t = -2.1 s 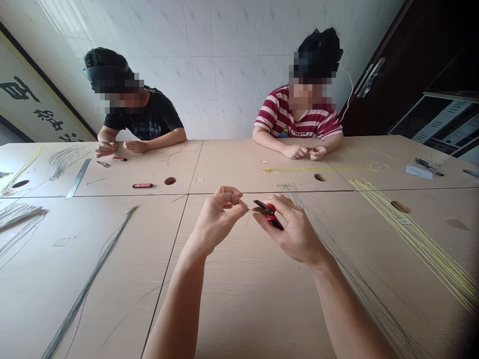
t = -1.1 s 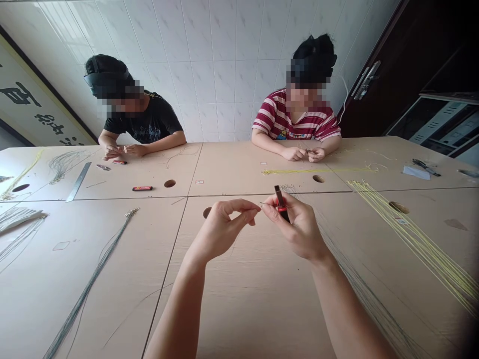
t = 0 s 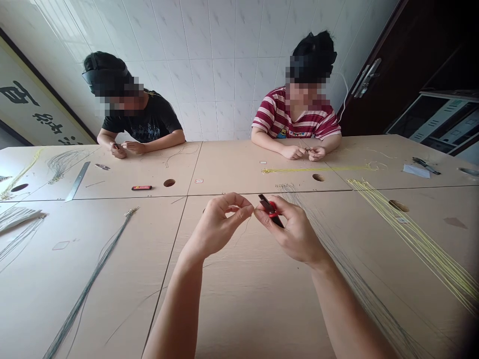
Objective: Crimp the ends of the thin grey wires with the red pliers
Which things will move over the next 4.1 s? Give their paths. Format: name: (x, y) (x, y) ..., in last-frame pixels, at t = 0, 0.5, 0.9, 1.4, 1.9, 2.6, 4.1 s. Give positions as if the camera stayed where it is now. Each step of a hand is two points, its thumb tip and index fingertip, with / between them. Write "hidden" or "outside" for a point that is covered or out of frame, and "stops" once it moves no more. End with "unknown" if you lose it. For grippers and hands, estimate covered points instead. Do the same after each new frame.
red and black pliers: (271, 210) (270, 211) (274, 209) (276, 210) (286, 204) (303, 197) (318, 203)
thin grey wire: (252, 211) (252, 212) (253, 208) (257, 207) (263, 210) hidden hidden
left hand: (254, 206)/(253, 216) (253, 205)/(248, 216) (251, 197)/(256, 208) (259, 209)/(257, 218) (264, 214)/(264, 223) (271, 224)/(270, 235) (263, 229)/(272, 259)
right hand: (258, 211)/(264, 218) (259, 210)/(268, 219) (262, 208)/(267, 216) (266, 207)/(271, 215) (269, 202)/(273, 211) (292, 190)/(293, 198) (305, 196)/(309, 207)

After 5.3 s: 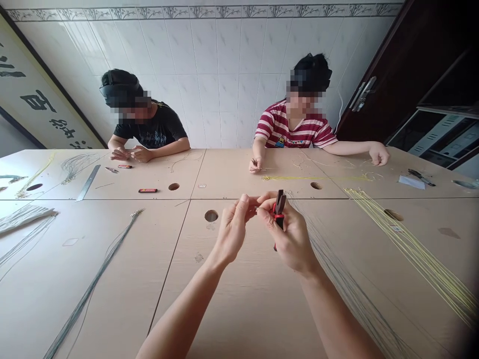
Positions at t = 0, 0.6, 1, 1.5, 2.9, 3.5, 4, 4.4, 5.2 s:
red and black pliers: (278, 212) (277, 213) (270, 214) (266, 216) (269, 215) (262, 216) (260, 215) (263, 213) (331, 252)
thin grey wire: (255, 207) (259, 204) (254, 206) (252, 207) (249, 210) (250, 210) (246, 209) (248, 207) (239, 201)
left hand: (249, 195)/(270, 202) (251, 199)/(256, 211) (248, 203)/(248, 215) (248, 206)/(247, 214) (244, 209)/(242, 218) (246, 211)/(245, 220) (244, 210)/(242, 218) (246, 208)/(244, 216) (236, 201)/(234, 211)
right hand: (262, 210)/(262, 216) (267, 207)/(265, 210) (260, 208)/(259, 211) (259, 211)/(257, 213) (259, 212)/(257, 211) (258, 214)/(254, 215) (255, 214)/(253, 216) (254, 209)/(257, 214) (301, 243)/(290, 257)

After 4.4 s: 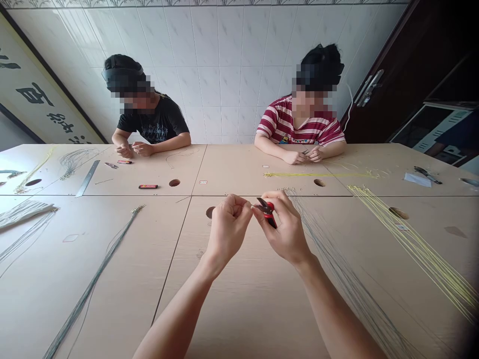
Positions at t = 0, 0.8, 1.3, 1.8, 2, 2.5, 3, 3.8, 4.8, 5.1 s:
red and black pliers: (267, 211) (347, 257) (319, 237) (296, 221) (290, 217) (257, 222) (254, 220) (254, 216) stops
thin grey wire: (251, 205) (242, 198) (244, 198) (242, 197) (241, 197) (243, 200) (244, 200) (246, 200) (251, 211) hidden
left hand: (249, 206)/(247, 215) (239, 198)/(237, 209) (239, 199)/(237, 211) (239, 198)/(236, 209) (238, 197)/(236, 209) (240, 198)/(237, 210) (242, 200)/(240, 211) (245, 202)/(245, 213) (251, 212)/(250, 221) (248, 216)/(245, 226)
right hand: (258, 208)/(261, 212) (312, 246)/(299, 260) unknown

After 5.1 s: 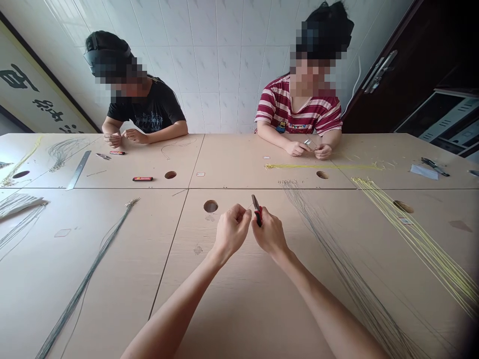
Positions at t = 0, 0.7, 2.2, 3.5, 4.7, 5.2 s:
red and black pliers: (257, 211) (253, 218) (255, 219) (250, 223) (252, 219) (264, 208)
left hand: (248, 211)/(244, 221) (238, 199)/(232, 210) (239, 209)/(244, 210) (239, 222)/(229, 232) (241, 218)/(241, 227) (239, 203)/(238, 208)
right hand: (256, 218)/(258, 220) (254, 226)/(252, 225) (256, 227)/(253, 225) (253, 229)/(250, 227) (255, 226)/(253, 227) (251, 211)/(251, 215)

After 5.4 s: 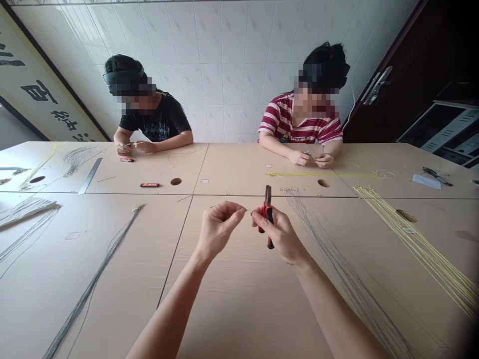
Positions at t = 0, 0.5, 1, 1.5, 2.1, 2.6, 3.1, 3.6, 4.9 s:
red and black pliers: (267, 210) (271, 215) (269, 218) (270, 217) (269, 220) (265, 221) (263, 222) (266, 221) (274, 218)
left hand: (245, 210)/(244, 216) (249, 216)/(248, 219) (249, 220)/(249, 224) (249, 220)/(248, 226) (251, 219)/(249, 225) (249, 219)/(248, 223) (248, 219)/(248, 223) (250, 218)/(250, 223) (188, 198)/(188, 208)
right hand: (254, 213)/(254, 221) (253, 218)/(257, 227) (254, 219)/(259, 226) (255, 219)/(257, 226) (255, 219)/(261, 226) (257, 220)/(259, 224) (257, 221)/(258, 225) (258, 220)/(260, 224) (267, 218)/(271, 223)

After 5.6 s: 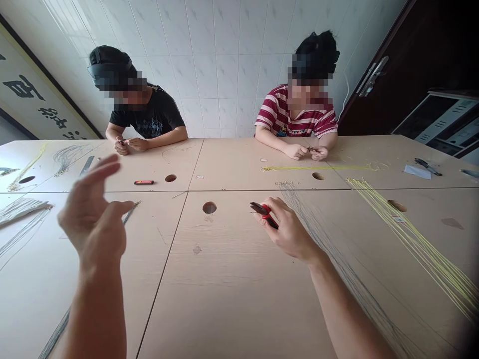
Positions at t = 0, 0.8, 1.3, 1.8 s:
red and black pliers: (264, 212) (262, 218) (260, 219) (273, 207)
left hand: (131, 196)/(121, 167) (242, 215)/(246, 220) (246, 221)/(249, 223) (243, 209)/(243, 214)
right hand: (261, 215)/(264, 219) (257, 219)/(260, 224) (255, 220)/(258, 224) (256, 211)/(250, 202)

